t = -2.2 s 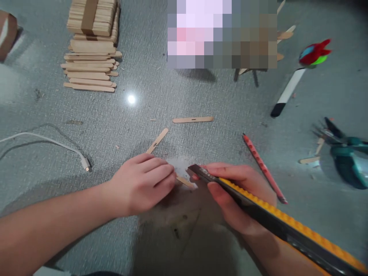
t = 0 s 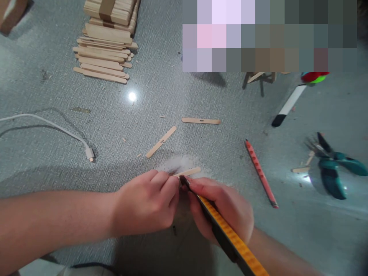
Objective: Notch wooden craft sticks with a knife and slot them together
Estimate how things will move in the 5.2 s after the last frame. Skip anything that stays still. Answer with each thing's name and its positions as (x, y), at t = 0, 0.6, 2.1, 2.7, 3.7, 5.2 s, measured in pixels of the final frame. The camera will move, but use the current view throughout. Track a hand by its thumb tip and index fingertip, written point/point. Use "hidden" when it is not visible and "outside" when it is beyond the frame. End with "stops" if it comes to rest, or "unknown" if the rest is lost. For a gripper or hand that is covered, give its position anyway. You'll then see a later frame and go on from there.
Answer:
yellow and black utility knife: (225, 234) (218, 234) (234, 232) (221, 228) (216, 231) (218, 232)
left hand: (177, 194)/(170, 197) (179, 193)/(173, 195) (176, 186)/(171, 187) (177, 187)/(171, 188) (177, 186)/(173, 189) (176, 184)/(172, 188)

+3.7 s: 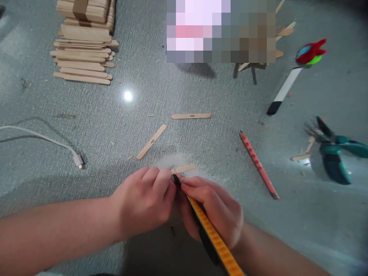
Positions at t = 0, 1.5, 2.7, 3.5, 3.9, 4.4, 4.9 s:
yellow and black utility knife: (210, 232) (211, 234) (246, 221) (265, 216) (262, 224) (236, 219) (240, 214)
wooden craft stick: (175, 171) (176, 172) (175, 176) (166, 169) stops
left hand: (170, 187)/(167, 190) (169, 185)/(166, 190) (164, 171)/(166, 177) (166, 183)/(166, 183) (166, 167)/(169, 166) (162, 163)/(168, 168) (158, 159)/(164, 169)
right hand: (186, 196)/(180, 193) (186, 195)/(182, 196) (193, 188)/(188, 186) (207, 184)/(210, 176) (200, 184)/(201, 177) (184, 182)/(177, 177) (186, 181)/(179, 176)

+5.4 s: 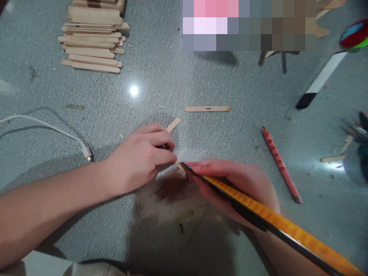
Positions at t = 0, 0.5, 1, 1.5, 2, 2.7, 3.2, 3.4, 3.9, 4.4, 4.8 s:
yellow and black utility knife: (265, 216) (261, 220) (259, 216) (260, 220) (257, 224) (258, 221) (257, 222) (258, 222) (268, 221) (270, 225) (259, 225)
left hand: (168, 153)/(175, 165) (168, 157)/(168, 166) (171, 157)/(169, 167) (169, 160)/(169, 165) (172, 166)/(164, 172) (169, 164)/(163, 172) (170, 164)/(162, 172) (170, 163)/(162, 171) (176, 176)/(163, 186) (172, 183)/(192, 160) (174, 182)/(194, 157)
right hand: (197, 178)/(190, 174) (197, 178)/(191, 177) (195, 177)/(190, 176) (197, 177)/(191, 178) (199, 182)/(191, 180) (200, 179)/(191, 177) (197, 180)/(193, 179) (201, 180)/(194, 178) (207, 180)/(204, 175) (202, 181)/(199, 183) (198, 183)/(193, 184)

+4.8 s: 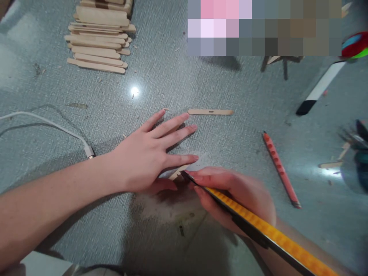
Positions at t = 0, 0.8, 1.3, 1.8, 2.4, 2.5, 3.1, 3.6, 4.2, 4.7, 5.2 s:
yellow and black utility knife: (262, 228) (240, 231) (244, 235) (249, 231) (240, 231) (239, 233) (251, 231) (290, 222) (251, 227) (249, 224) (239, 225)
wooden craft stick: (179, 172) (179, 173) (180, 173) (179, 173) (181, 171) (180, 171) (181, 171) (178, 178) (188, 165) (188, 162) (189, 162)
left hand: (175, 184)/(196, 159) (177, 184)/(197, 162) (176, 184)/(197, 161) (178, 185)/(197, 161) (178, 177)/(196, 163) (178, 177)/(196, 163) (178, 179)/(195, 161) (181, 169)/(182, 170) (179, 172)/(172, 177) (183, 169)/(175, 176) (179, 168)/(176, 179)
right hand: (200, 185)/(196, 186) (194, 192)/(190, 193) (199, 192)/(195, 195) (197, 188)/(192, 189) (196, 193)/(193, 194) (197, 192)/(194, 196) (200, 190)/(195, 193) (217, 185)/(221, 178) (205, 186)/(202, 177) (202, 181)/(200, 176) (199, 185)/(197, 184)

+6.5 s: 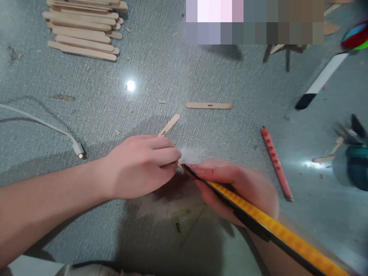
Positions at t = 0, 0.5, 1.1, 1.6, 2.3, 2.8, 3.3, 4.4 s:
yellow and black utility knife: (265, 222) (251, 225) (266, 225) (257, 224) (267, 219) (239, 223) (238, 222) (243, 225)
wooden craft stick: (180, 165) (179, 165) (181, 166) (182, 166) (184, 166) (184, 161) stops
left hand: (169, 157)/(170, 170) (169, 159)/(169, 172) (170, 161)/(168, 172) (172, 162)/(165, 176) (175, 165)/(169, 173) (179, 177)/(172, 180) (179, 178)/(174, 180) (180, 178)/(174, 184)
right hand: (200, 179)/(195, 178) (195, 183)/(190, 183) (204, 178)/(197, 180) (200, 181)/(193, 181) (204, 179)/(202, 173) (200, 185)/(193, 178) (197, 183)/(193, 175) (199, 183)/(195, 176)

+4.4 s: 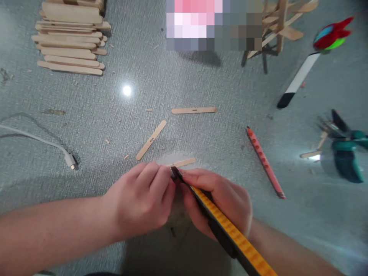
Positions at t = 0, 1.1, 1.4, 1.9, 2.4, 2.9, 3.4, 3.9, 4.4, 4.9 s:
yellow and black utility knife: (225, 228) (234, 235) (227, 235) (230, 237) (242, 230) (259, 228) (256, 227) (251, 231) (282, 218) (275, 224)
wooden craft stick: (175, 165) (174, 166) (174, 165) (174, 165) (173, 171) (173, 170) (172, 169) (174, 170) (174, 170) (169, 179)
left hand: (170, 183)/(165, 189) (167, 186)/(161, 190) (166, 187)/(162, 190) (168, 187)/(162, 190) (165, 175)/(168, 175) (165, 170)/(168, 173) (164, 171)/(164, 177) (164, 172)/(166, 175) (163, 164)/(165, 165) (161, 173)/(161, 176)
right hand: (187, 187)/(180, 182) (187, 187)/(182, 184) (183, 188)/(180, 187) (185, 189)/(183, 188) (193, 188)/(190, 187) (193, 181)/(186, 185) (190, 184)/(184, 184) (191, 188)/(184, 193) (205, 182)/(206, 178) (195, 185)/(195, 184)

